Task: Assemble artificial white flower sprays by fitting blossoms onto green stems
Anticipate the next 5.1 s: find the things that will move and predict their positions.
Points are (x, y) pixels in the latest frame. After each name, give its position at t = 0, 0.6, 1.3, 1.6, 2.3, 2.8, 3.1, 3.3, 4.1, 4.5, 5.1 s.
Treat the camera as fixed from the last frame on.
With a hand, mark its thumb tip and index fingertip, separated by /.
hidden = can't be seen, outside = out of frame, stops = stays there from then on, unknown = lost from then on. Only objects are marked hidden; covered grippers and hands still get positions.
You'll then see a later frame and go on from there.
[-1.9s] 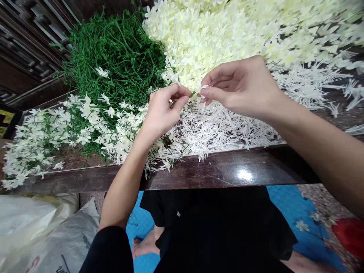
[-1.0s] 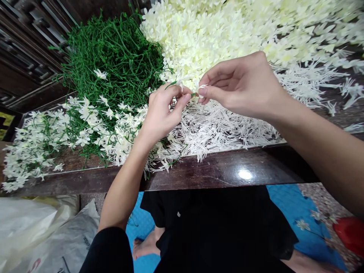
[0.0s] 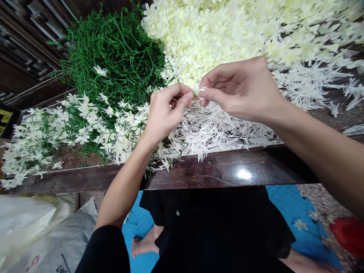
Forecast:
green stem with white blossoms: (192, 95) (192, 97) (193, 87) (194, 92) hidden hidden hidden hidden hidden hidden hidden
left hand: (194, 91)/(192, 102) (191, 95)/(193, 104) (190, 88)/(191, 92) (191, 95)/(194, 98) unknown
right hand: (191, 101)/(200, 99) (191, 103)/(200, 102) (193, 105)/(196, 84) (191, 106)/(196, 95) (194, 86)/(199, 81) (195, 87)/(195, 88) (195, 90)/(195, 90) (194, 90)/(194, 92) (198, 87)/(194, 91) (198, 86)/(194, 90) (202, 81)/(197, 87)

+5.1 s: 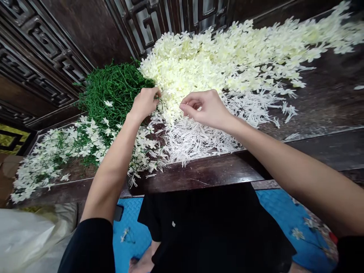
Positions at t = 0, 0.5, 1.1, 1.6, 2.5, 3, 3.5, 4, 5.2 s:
branched green plastic stem: hidden (170, 98) (171, 104) (173, 104) (176, 108) stops
left hand: (155, 101)/(161, 96) (166, 91)/(161, 96) (162, 102)/(158, 98) (177, 107)/(175, 105) (175, 105)/(175, 108) (182, 111)/(179, 112) (181, 110)/(180, 110) stops
right hand: (180, 108)/(178, 111) (183, 111)/(180, 115) (181, 118)/(180, 119) (179, 110)/(178, 110) (188, 125)/(185, 129) (182, 115)/(179, 117) (180, 111)/(180, 112) (174, 116)/(180, 115) (174, 115)/(180, 116)

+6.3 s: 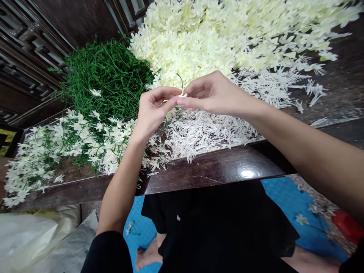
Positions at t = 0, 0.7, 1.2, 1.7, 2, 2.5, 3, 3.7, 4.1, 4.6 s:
branched green plastic stem: (179, 93) (178, 97) (177, 101) (177, 103) (176, 104) (174, 105) (176, 104) (175, 102) (175, 101) (178, 95)
small white blossom: (183, 96) (186, 93) (185, 95) (185, 95) (185, 95) (186, 94) (185, 94) (187, 90) (187, 88) (185, 93)
left hand: (186, 98)/(182, 96) (169, 99)/(170, 87) (167, 106)/(171, 107) (167, 105)/(168, 95) (163, 104)/(167, 102) (160, 99)/(165, 93) (172, 109)/(176, 106) (168, 97)/(170, 93) (170, 93)/(171, 85) (176, 99)/(177, 94)
right hand: (172, 110)/(178, 104) (174, 104)/(184, 102) (174, 105)/(184, 104) (176, 105)/(184, 104) (175, 106)/(184, 104) (178, 104)/(184, 103) (178, 102)/(184, 103) (180, 98)/(186, 100) (180, 95)/(186, 99) (174, 101)/(181, 104)

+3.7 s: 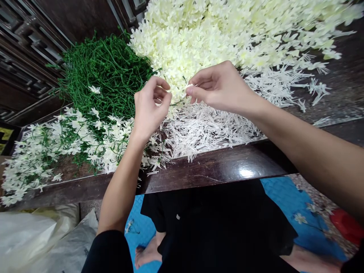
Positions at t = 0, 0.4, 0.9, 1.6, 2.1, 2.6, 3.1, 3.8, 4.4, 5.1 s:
branched green plastic stem: (176, 100) (176, 99) (179, 93) (180, 93) (178, 93) (178, 95) (171, 103) (173, 98) (177, 96) (178, 97)
left hand: (169, 95)/(172, 91) (171, 91)/(172, 82) (177, 97)/(179, 92) (176, 96)/(180, 100) (184, 94)/(178, 102) (185, 96)/(181, 104) (141, 63)/(155, 79) (169, 71)/(173, 79) (183, 97)/(180, 102) (183, 107)/(177, 98)
right hand: (181, 95)/(187, 98) (182, 93)/(188, 97) (176, 99)/(183, 102) (176, 100)/(184, 98) (175, 102)/(184, 101) (177, 106)/(179, 94) (182, 107)/(182, 92) (177, 107)/(186, 99) (177, 111)/(186, 98) (178, 102)/(186, 92)

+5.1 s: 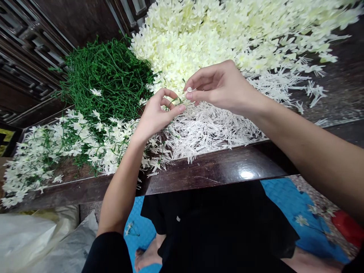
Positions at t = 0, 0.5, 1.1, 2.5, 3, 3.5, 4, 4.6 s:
left hand: (183, 109)/(177, 100) (178, 100)/(179, 105) (174, 97)/(178, 106) (180, 96)/(181, 106) (180, 95)/(182, 107) (180, 93)/(179, 105) (180, 96)/(180, 108) (188, 90)/(181, 108)
right hand: (178, 104)/(185, 94) (181, 104)/(190, 92) (177, 105)/(189, 96) (179, 104)/(188, 102) (183, 102)/(188, 105) (182, 100)/(191, 101) (184, 102)/(186, 102) (180, 104)/(187, 103)

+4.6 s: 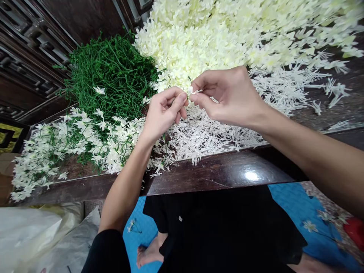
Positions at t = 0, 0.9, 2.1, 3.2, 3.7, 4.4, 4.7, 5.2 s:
branched green plastic stem: (187, 96) (183, 87) (185, 92) (185, 91) (186, 89) stops
left hand: (194, 88)/(186, 107) (180, 88)/(180, 98) (176, 95)/(180, 92) (180, 95)/(182, 96) (181, 98)/(183, 97) (186, 102)/(189, 99) stops
right hand: (185, 103)/(193, 102) (186, 93)/(194, 89) (196, 100)/(190, 105) (191, 109)/(186, 110) (194, 97)/(185, 97) (190, 100)/(187, 99) (189, 101)/(187, 100) (188, 101)/(190, 99)

